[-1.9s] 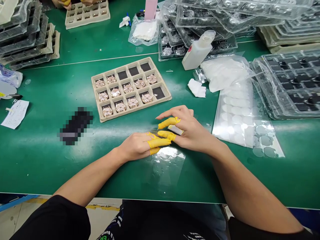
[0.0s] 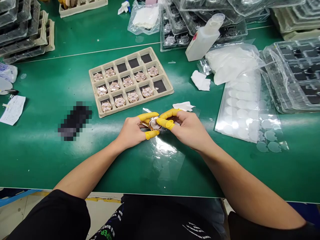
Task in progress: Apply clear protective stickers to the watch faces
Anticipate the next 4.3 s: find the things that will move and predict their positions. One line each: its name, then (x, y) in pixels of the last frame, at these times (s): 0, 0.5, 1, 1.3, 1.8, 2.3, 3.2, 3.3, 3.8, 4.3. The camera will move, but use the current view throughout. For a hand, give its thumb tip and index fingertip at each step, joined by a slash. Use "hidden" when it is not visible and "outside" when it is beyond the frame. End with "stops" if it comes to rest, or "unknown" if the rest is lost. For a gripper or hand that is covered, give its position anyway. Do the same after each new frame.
yellow and white scraper card: (177, 124) (177, 124) (177, 124) (177, 124) (177, 124) (177, 124) (165, 123) (166, 123) (157, 125) (163, 129)
small white wiping cloth: (183, 107) (183, 107) (183, 107) (183, 107) (193, 98) (199, 93) (203, 95) stops
right hand: (153, 122)/(159, 122) (154, 121)/(158, 121) (153, 121)/(158, 123) (153, 121)/(158, 123) (164, 111)/(167, 110) (194, 98)/(201, 94) (165, 126)/(169, 127) (165, 125)/(167, 126) (167, 124)/(160, 129) (161, 126)/(160, 126)

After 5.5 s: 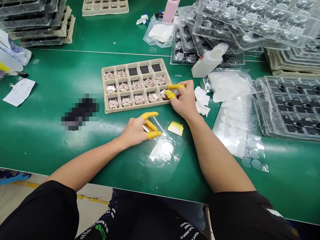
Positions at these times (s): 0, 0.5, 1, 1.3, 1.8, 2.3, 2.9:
rose gold watch case: (165, 95) (169, 97) stops
yellow and white scraper card: (175, 128) (175, 128) (175, 128) (175, 128) (178, 133) (200, 136) (207, 139)
empty clear backing sheet: (164, 151) (164, 151) (164, 151) (154, 151) (152, 148) (159, 148) (164, 151)
left hand: (160, 135)/(159, 116) (161, 134)/(159, 119) (160, 131)/(153, 114) (153, 126)/(145, 111) (150, 124)/(146, 112) (151, 127)/(152, 117) (162, 141)/(163, 125)
right hand: (166, 93)/(170, 97) (161, 94)/(167, 90) (174, 81)/(175, 83) (197, 93)/(189, 94) (177, 139)/(175, 137) (196, 144)/(205, 129) (203, 153)/(215, 135)

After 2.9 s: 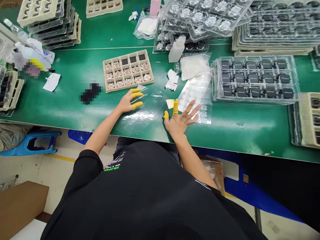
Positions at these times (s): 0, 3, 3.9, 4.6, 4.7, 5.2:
yellow and white scraper card: (170, 103) (176, 109) stops
left hand: (142, 106)/(143, 97) (142, 94)/(135, 98) (134, 84)/(125, 87) (135, 84)/(125, 88) (135, 84)/(125, 88) (136, 87)/(127, 89)
right hand: (167, 112)/(175, 100) (253, 181)/(276, 177) (251, 124)/(254, 126) (237, 119)/(240, 122) (237, 119)/(240, 122) unknown

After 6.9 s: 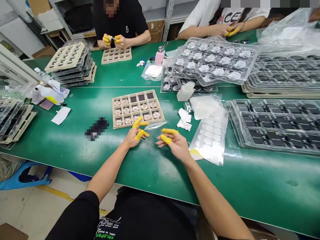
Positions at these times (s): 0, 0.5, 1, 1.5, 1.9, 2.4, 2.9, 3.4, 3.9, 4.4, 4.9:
clear sheet of round stickers: (154, 139) (155, 141) (156, 162) (163, 168) (165, 144) (153, 145) (159, 149) (158, 144) (178, 155) (154, 149) (156, 161)
left hand: (147, 132)/(147, 120) (147, 132)/(141, 116) (154, 142)/(157, 130) (157, 143)/(159, 132) (143, 129)/(150, 122) (150, 132)/(141, 115) (154, 135)/(150, 123) (148, 130)/(148, 122) (154, 137)/(154, 122) (147, 128)/(151, 124) (150, 136)/(158, 133)
right hand: (161, 137)/(162, 135) (158, 152)/(157, 149) (158, 139)/(156, 135) (158, 140)/(156, 138) (171, 140)/(169, 139) (161, 153)/(157, 156) (161, 136)/(161, 131) (161, 136)/(161, 131) (162, 139)/(162, 147) (145, 158)/(145, 162) (159, 114)/(160, 113)

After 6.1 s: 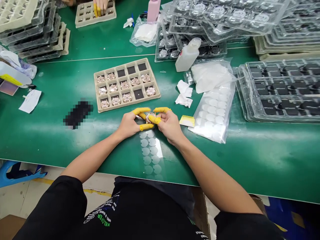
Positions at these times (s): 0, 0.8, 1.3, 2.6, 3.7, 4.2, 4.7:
small white wiping cloth: (183, 101) (183, 98) (157, 118) (152, 116) hidden hidden hidden
left hand: (152, 126)/(149, 108) (153, 128)/(148, 114) (153, 127)/(150, 118) (152, 129)/(149, 113) stops
right hand: (148, 116)/(155, 108) (185, 99)/(189, 98) (153, 117)/(153, 115) (153, 116)/(151, 116) (194, 36)/(205, 45) unknown

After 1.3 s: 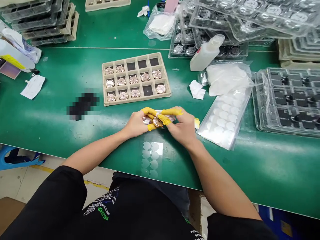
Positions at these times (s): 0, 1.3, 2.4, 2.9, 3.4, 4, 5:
small white wiping cloth: (166, 117) (162, 115) hidden hidden hidden (159, 116) (164, 117)
right hand: (161, 116)/(161, 114) (162, 114)/(159, 114) (216, 30)/(226, 42) unknown

